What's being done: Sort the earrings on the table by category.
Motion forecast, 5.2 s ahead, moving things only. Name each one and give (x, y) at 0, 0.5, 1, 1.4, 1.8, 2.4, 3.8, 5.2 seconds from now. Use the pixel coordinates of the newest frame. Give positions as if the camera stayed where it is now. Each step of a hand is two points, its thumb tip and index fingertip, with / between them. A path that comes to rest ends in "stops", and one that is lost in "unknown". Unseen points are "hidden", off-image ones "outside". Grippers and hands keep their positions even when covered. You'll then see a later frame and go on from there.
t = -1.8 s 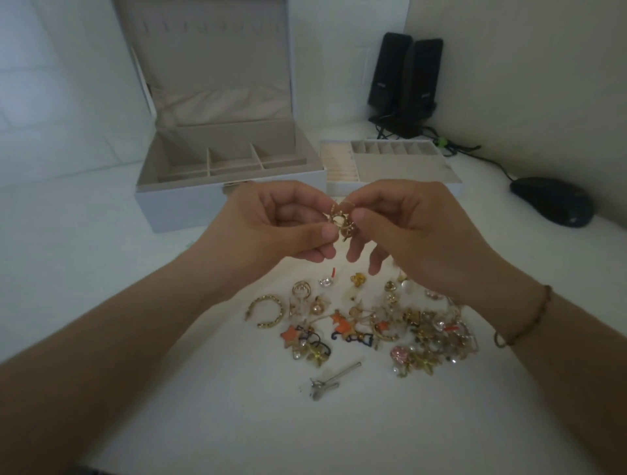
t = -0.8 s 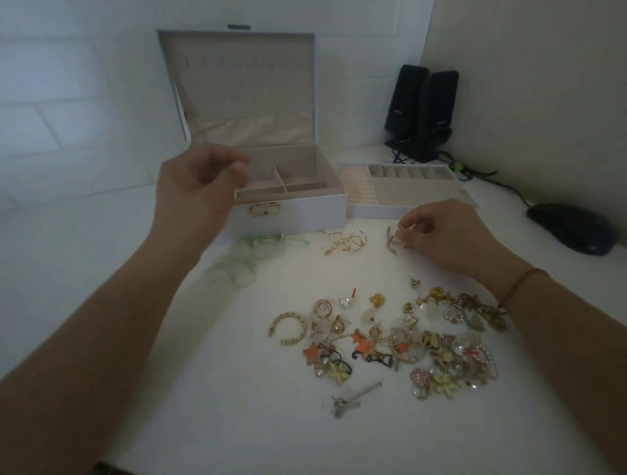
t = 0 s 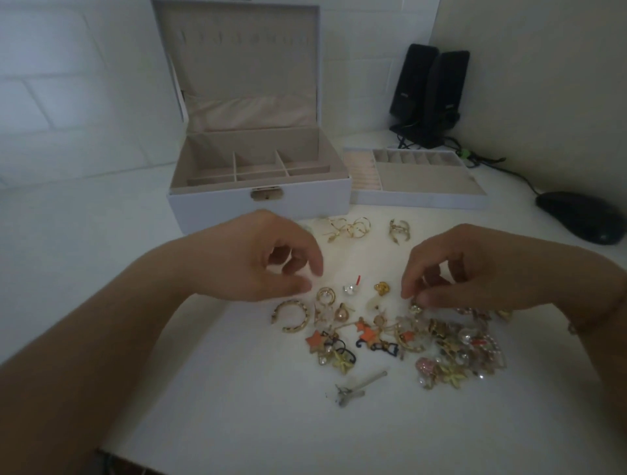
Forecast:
pearl earring with red post: (352, 289) (352, 284) (352, 280) (342, 284) (333, 287) hidden (337, 294) (337, 294)
white round stud earring: (375, 305) (375, 305) (375, 305) (375, 305) (406, 261) (439, 213) hidden (440, 230)
white round stud earring: hidden (435, 308) (457, 272) hidden hidden hidden hidden (419, 231)
left hand: (315, 283)/(324, 273) (357, 289)/(368, 284) (354, 273)/(355, 274) (346, 276)/(351, 273) (340, 277)/(351, 274) (340, 278)/(353, 276) (305, 332)/(320, 298) (297, 310)/(295, 298)
right hand: (413, 299)/(401, 300) (448, 318)/(425, 299) (455, 270)/(446, 270) (439, 268)/(426, 270) (371, 313)/(355, 309) (435, 221)/(427, 210) (411, 303)/(393, 295) (491, 292)/(474, 288)

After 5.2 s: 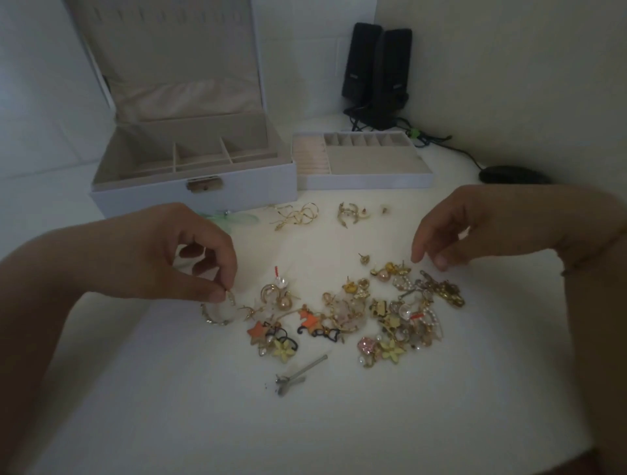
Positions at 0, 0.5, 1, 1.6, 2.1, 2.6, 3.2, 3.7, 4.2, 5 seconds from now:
large gold twisted hoop earring: (218, 309) (223, 318) (216, 307) (236, 296) (254, 282) (282, 228) (289, 225) (412, 203) hidden hidden
large gold twisted hoop earring: (347, 317) hidden hidden (331, 308) (345, 311) (295, 227) (298, 225) (413, 203) hidden hidden
left hand: (230, 303)/(230, 290) (237, 310)/(237, 300) (237, 304)/(247, 292) (241, 290)/(256, 273) (256, 279)/(272, 263) (283, 239)/(281, 217) (292, 249)/(296, 214) (266, 212)/(273, 197) (272, 214)/(269, 204) (268, 230)/(276, 222)
right hand: (429, 266)/(414, 264) (323, 298)/(314, 294) (323, 323)/(319, 313) (326, 284)/(324, 292) (331, 286)/(315, 291) (310, 213)/(290, 202) (304, 217)/(294, 202) (420, 196)/(416, 194) (378, 189)/(371, 185) (368, 212)/(364, 214)

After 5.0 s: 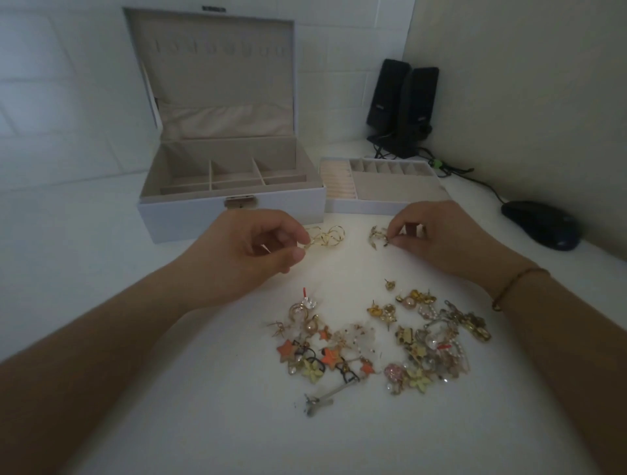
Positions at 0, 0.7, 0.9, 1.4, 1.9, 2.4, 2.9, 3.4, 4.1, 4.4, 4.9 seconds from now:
pearl earring with red post: (309, 302) (309, 302) (309, 302) (309, 302) (309, 301) (295, 296) (288, 287) (294, 280) (302, 271) (323, 256) (331, 260)
white round stud earring: (391, 238) hidden hidden hidden hidden (392, 240) (405, 238) stops
small gold stud earring: (390, 284) (383, 290) (381, 291) (368, 290) (358, 301) stops
left hand: (302, 251)/(309, 244) (316, 288)/(321, 280) (312, 293)/(315, 287) (307, 289)/(312, 288) (305, 289)/(309, 289) (305, 278)/(300, 289) (305, 270)/(272, 282) (315, 293)/(301, 280) (312, 291)/(314, 266) (323, 271)/(330, 244) (328, 255)/(323, 187)
right hand: (394, 239)/(390, 240) (378, 293)/(374, 286) (379, 295)/(373, 290) (362, 278)/(348, 271) (353, 293)/(339, 282) (399, 240)/(385, 236) (409, 241)/(399, 238) (451, 316)/(441, 304) (421, 344)/(412, 334) (366, 288)/(366, 287) (329, 270)/(321, 258)

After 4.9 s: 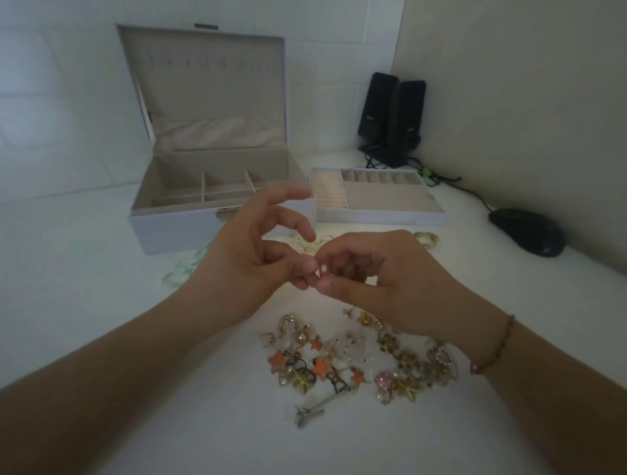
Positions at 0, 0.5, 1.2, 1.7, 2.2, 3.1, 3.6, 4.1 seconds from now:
pearl earring with red post: (321, 269) hidden hidden (455, 243) stops
pearl earring with red post: (324, 269) hidden hidden (469, 245) stops
left hand: (317, 264)/(311, 198) (313, 256)/(313, 249) (304, 264)/(311, 259) stops
right hand: (318, 279)/(311, 267) (456, 224)/(457, 226) (443, 233)/(449, 233) (448, 256)/(452, 226) (455, 234)/(451, 235) (453, 240)/(457, 237) (465, 246)/(468, 239) (469, 242)/(472, 232)

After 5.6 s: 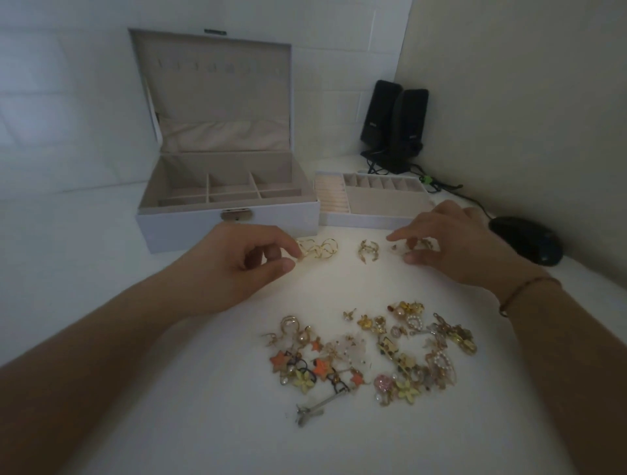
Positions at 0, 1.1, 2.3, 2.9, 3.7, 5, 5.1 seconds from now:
gold double-ring earring: (290, 324) (285, 300) (296, 288) (289, 288) (290, 291) (279, 297) (278, 297)
pink pearl earring with red gem: (398, 310) (396, 310) (365, 299) stops
left hand: (292, 263)/(300, 261) (287, 305)/(285, 299) (297, 281)/(310, 282) (289, 295)/(308, 287) (293, 300)/(307, 290) (282, 300)/(295, 301) (283, 313)/(296, 315)
right hand: (400, 254)/(387, 237) (400, 307)/(392, 300) (423, 321)/(413, 312) (338, 386)/(305, 354) (437, 304)/(429, 298) (388, 321)/(382, 317) (382, 311)/(375, 307)

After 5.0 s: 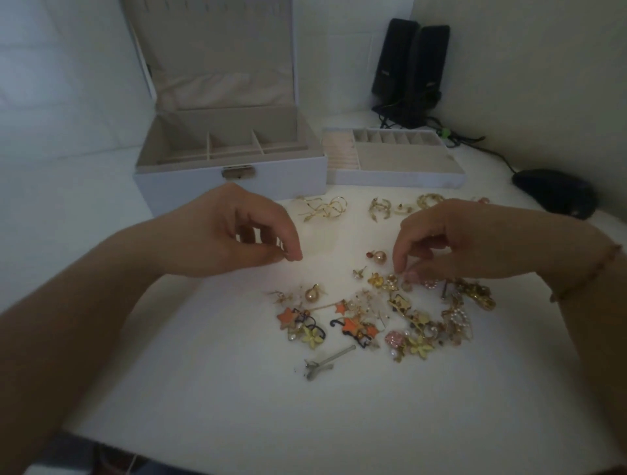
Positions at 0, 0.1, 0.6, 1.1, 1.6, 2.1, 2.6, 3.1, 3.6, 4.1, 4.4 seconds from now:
gold double-ring earring: (285, 254) (284, 253) (279, 250) (310, 256) (316, 253) (310, 251) (310, 251) (305, 239) (256, 225) (238, 255) (239, 258)
gold double-ring earring: hidden hidden hidden hidden hidden (427, 327) (427, 327) (427, 327) (412, 325) (369, 284) (335, 252)
left hand: (289, 256)/(302, 258) (290, 271)/(304, 273) (284, 257)/(300, 256) (318, 307)/(330, 267) (316, 315)/(335, 263) (310, 306)/(330, 261) (311, 304)/(330, 260) (310, 256)/(324, 241) (262, 234)/(270, 221) (244, 258)/(253, 242) (217, 230)/(225, 230)
right hand: (401, 278)/(395, 274) (395, 267)/(387, 263) (403, 250)/(386, 246) (378, 292)/(366, 266) (445, 316)/(381, 232) (441, 331)/(370, 245) (401, 302)/(356, 241) (430, 327)/(410, 305) (407, 330)/(398, 317) (435, 344)/(384, 292) (337, 257)/(336, 251)

